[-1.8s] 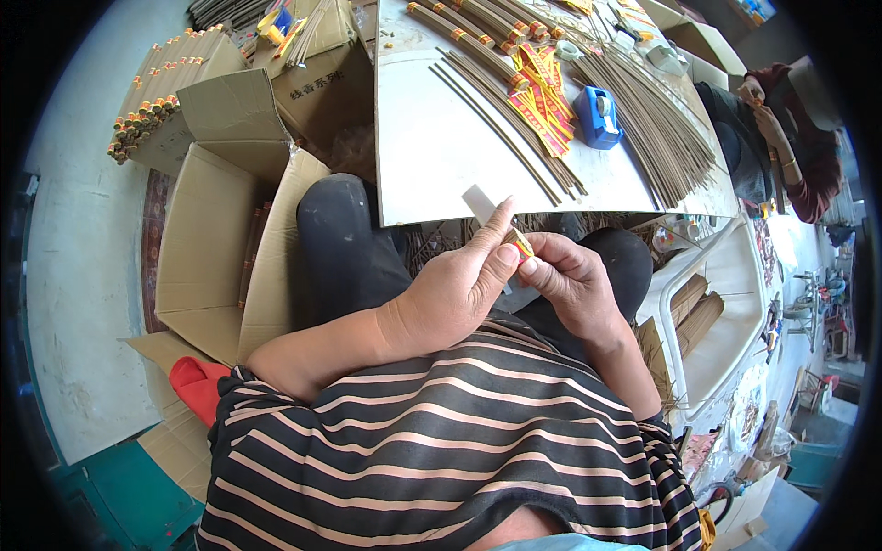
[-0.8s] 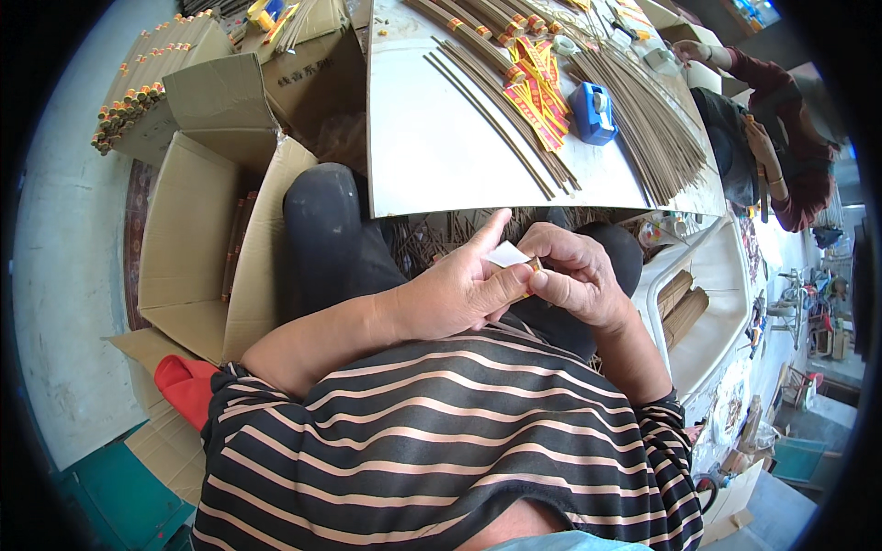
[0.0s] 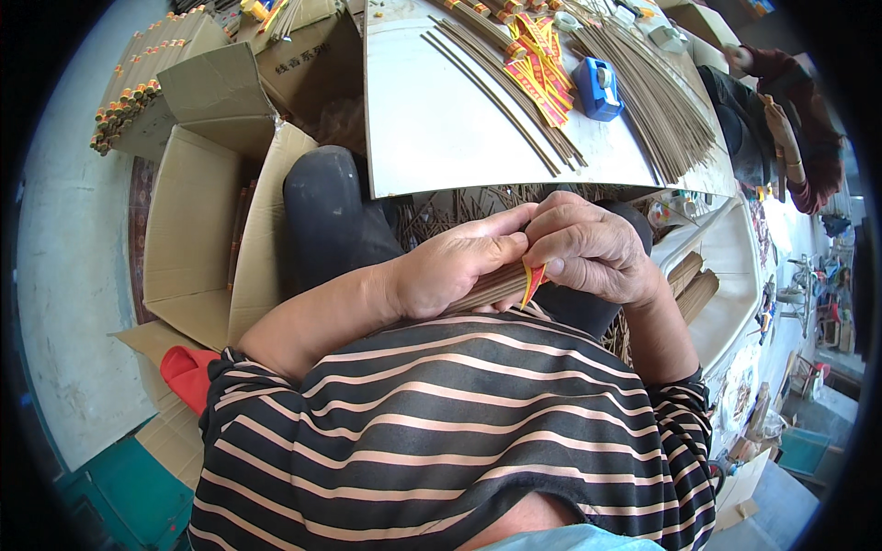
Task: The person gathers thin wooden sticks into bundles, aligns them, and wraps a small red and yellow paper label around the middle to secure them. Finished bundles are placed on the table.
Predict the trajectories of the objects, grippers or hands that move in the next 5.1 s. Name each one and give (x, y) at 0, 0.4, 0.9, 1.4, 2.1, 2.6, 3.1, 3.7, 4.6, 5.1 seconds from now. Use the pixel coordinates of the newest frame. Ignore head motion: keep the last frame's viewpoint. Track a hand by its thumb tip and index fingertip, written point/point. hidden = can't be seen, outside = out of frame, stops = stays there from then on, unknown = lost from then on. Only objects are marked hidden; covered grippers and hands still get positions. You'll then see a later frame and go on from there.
bundle of thin wooden sticks: (489, 288) (490, 288) (470, 250) (471, 260) (474, 264) (475, 262) (466, 261) (459, 268) (463, 257) (463, 266)
red and yellow paper label: (532, 280) (533, 287) (507, 205) (506, 225) (524, 213) (521, 230) (515, 223) (508, 220) (577, 215) (545, 249)
left hand: (521, 228)/(544, 220) (535, 236)/(546, 218) (508, 211)/(502, 203) (500, 202)/(514, 221) (515, 205)/(527, 227) (517, 206)/(528, 248) (502, 200)/(518, 235) (509, 225)/(519, 239) (513, 245)/(524, 218) (494, 272)/(507, 262)
right hand: (548, 278)/(534, 266) (561, 280)/(541, 271) (510, 227)/(514, 235) (511, 237)/(519, 239) (513, 241)/(519, 205) (517, 254)/(520, 216) (526, 260)/(513, 197) (514, 248)/(513, 192) (561, 238)/(577, 226) (540, 292)/(547, 273)

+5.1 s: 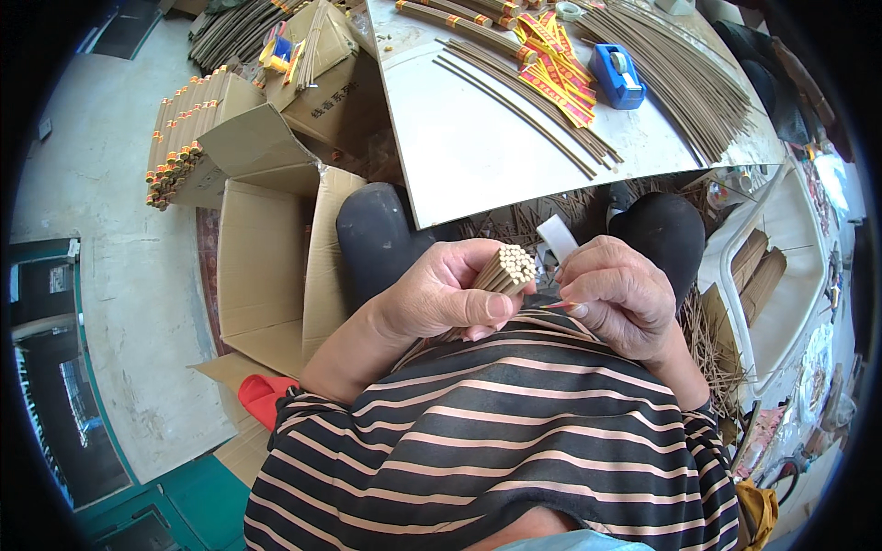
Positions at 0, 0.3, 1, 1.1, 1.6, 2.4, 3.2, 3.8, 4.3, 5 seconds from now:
bundle of thin wooden sticks: (482, 296) (414, 229) (464, 249) (463, 257) (478, 300) (420, 302) (475, 285) (469, 292) (470, 296) (499, 265)
red and yellow paper label: (562, 269) (572, 227) (571, 231) (572, 241) (583, 262) (562, 221) (512, 221) (521, 221) (520, 223) (535, 216)
left hand: (508, 300)/(530, 285) (465, 231)/(486, 169) (526, 287)/(522, 203) (525, 296)/(517, 211) (527, 326)/(532, 254) (487, 222)/(474, 220) (546, 251)/(534, 228) (500, 212)/(536, 228) (501, 221)/(535, 239) (525, 228)/(512, 186)
right hand: (562, 313)/(566, 294) (584, 239)/(582, 220) (579, 235)/(570, 225) (580, 248)/(577, 212) (594, 271)/(595, 251) (566, 224)/(563, 187) (524, 227)/(527, 213) (521, 226)/(526, 200) (525, 241)/(526, 204) (534, 232)/(535, 222)

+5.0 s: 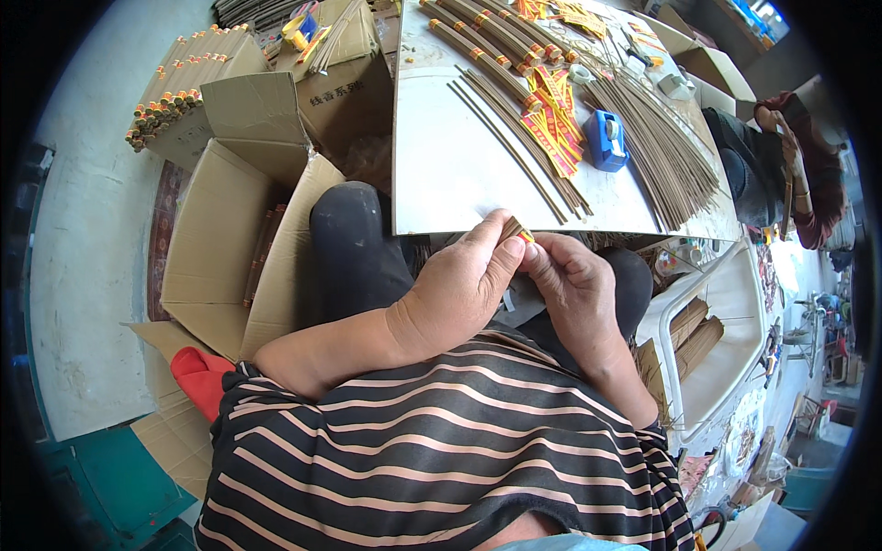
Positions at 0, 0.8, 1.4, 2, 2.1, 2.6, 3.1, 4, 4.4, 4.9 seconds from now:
bundle of thin wooden sticks: (482, 275) (504, 281) (508, 299) (507, 291) (507, 291) (500, 270) (493, 259) (508, 325) (508, 332) (505, 340)
red and yellow paper label: (524, 238) (530, 264) (512, 296) (535, 278) (535, 279) (527, 250) (523, 245) (534, 317) (547, 337) (552, 348)
left hand: (516, 245)/(506, 210) (516, 270)/(489, 190) (531, 289)/(519, 225) (525, 269)/(508, 216) (525, 270)/(508, 216) (521, 256)/(495, 195) (516, 258)/(477, 184) (545, 322)/(530, 226) (537, 324)/(540, 243) (553, 304)/(560, 255)
right hand: (523, 251)/(521, 245) (535, 288)/(518, 253) (538, 310)/(532, 257) (526, 309)/(551, 289) (526, 310)/(551, 290) (519, 280)/(546, 258) (514, 269)/(516, 245) (551, 319)/(534, 299) (553, 326)/(541, 316) (567, 333)/(558, 337)

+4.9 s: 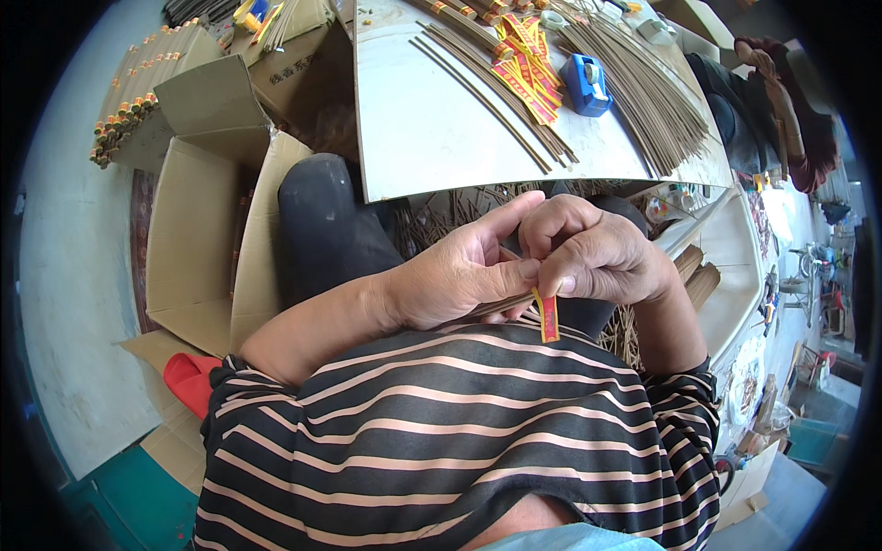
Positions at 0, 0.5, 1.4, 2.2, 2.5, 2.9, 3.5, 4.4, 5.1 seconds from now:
bundle of thin wooden sticks: (493, 306) (473, 252) (463, 267) (495, 252) (481, 254) (478, 116) (453, 64) (492, 87) (469, 95)
red and yellow paper label: (547, 311) (512, 226) (506, 229) (523, 221) (535, 205) (497, 34) outside (507, 6) (480, 8)
left hand: (543, 262)/(547, 206) (510, 223)/(488, 173) (492, 212)/(507, 216) (538, 238)/(524, 239) (544, 202)/(542, 231) (472, 0)/(500, 42) outside/(466, 1) outside/(507, 20) outside/(481, 27)
right hand: (562, 294)/(553, 299) (512, 249)/(527, 225) (513, 252)/(527, 232) (524, 256)/(532, 204) (531, 249)/(542, 191) (598, 115)/(597, 104) (592, 96)/(599, 104) (587, 120)/(591, 125) (589, 117)/(590, 124)

